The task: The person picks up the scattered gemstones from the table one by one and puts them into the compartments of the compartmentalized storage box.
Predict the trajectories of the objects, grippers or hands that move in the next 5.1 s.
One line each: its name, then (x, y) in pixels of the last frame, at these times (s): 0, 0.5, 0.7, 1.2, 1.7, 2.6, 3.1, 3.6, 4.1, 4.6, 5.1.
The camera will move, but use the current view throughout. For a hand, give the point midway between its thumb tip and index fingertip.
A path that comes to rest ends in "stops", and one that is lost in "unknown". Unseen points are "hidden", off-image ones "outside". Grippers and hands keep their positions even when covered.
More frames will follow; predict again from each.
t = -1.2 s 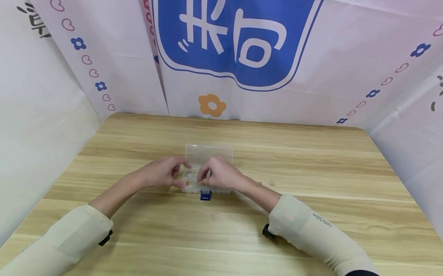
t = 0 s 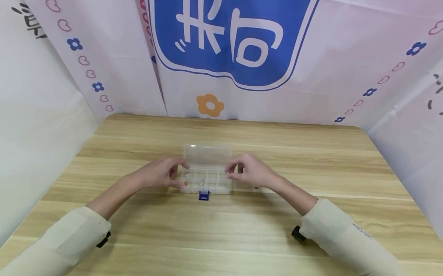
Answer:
pale lilac gemstone: (257, 182) (257, 182) (257, 182) (257, 182) (257, 182) (256, 182) (251, 176) (243, 170) (232, 168) (224, 169) (217, 172)
right hand: (221, 175) (239, 175) (245, 176) (251, 183) (251, 184) (249, 183) (246, 175) (237, 170) (227, 168) (219, 170) (212, 173)

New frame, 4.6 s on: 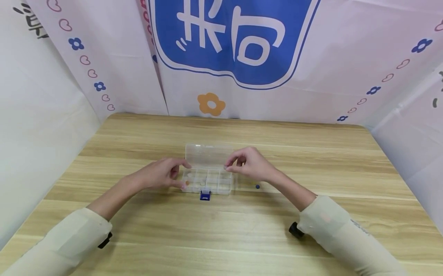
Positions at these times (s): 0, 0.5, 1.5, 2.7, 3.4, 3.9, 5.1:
pale lilac gemstone: (225, 169) (218, 171) (212, 175) (216, 177) stops
right hand: (220, 169) (213, 172) (206, 175) (210, 173) (227, 169) (243, 169) (250, 186)

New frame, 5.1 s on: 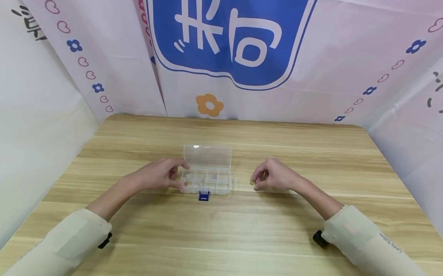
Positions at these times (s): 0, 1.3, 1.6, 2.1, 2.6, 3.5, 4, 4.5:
dark blue gemstone: (256, 186) (256, 186) (255, 184) (250, 177) (245, 172) (236, 169) (228, 170) (218, 177)
right hand: (248, 186) (248, 186) (250, 185) (245, 179) (240, 173) (230, 169) (223, 171) (213, 177)

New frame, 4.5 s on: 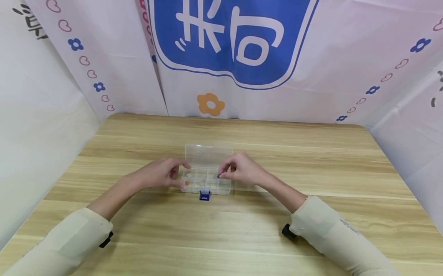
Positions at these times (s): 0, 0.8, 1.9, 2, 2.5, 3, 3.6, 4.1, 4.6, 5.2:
dark blue gemstone: (219, 176) (213, 182) (215, 185) stops
yellow-green gemstone: (254, 184) (254, 184) (254, 184) (254, 184) (254, 184) (252, 184) (249, 181) (246, 175) (242, 170) (236, 170)
right hand: (214, 177) (207, 182) (231, 176) (235, 176) (245, 181) (246, 185) (244, 180) (242, 175) (237, 172) (231, 171)

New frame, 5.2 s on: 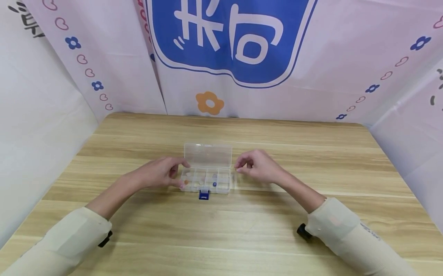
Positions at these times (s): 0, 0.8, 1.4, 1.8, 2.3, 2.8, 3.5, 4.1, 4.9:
yellow-green gemstone: (235, 169) (228, 170) (225, 174) stops
right hand: (230, 170) (223, 171) (219, 174) (219, 174) (218, 175) (219, 174) (243, 169) (259, 173) (264, 181)

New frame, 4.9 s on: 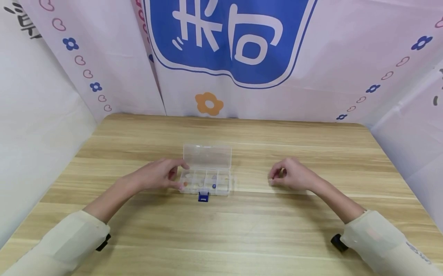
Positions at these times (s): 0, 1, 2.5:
clear pinkish gemstone: (270, 182) (263, 174) (238, 174)
right hand: (264, 182) (258, 175) (231, 175)

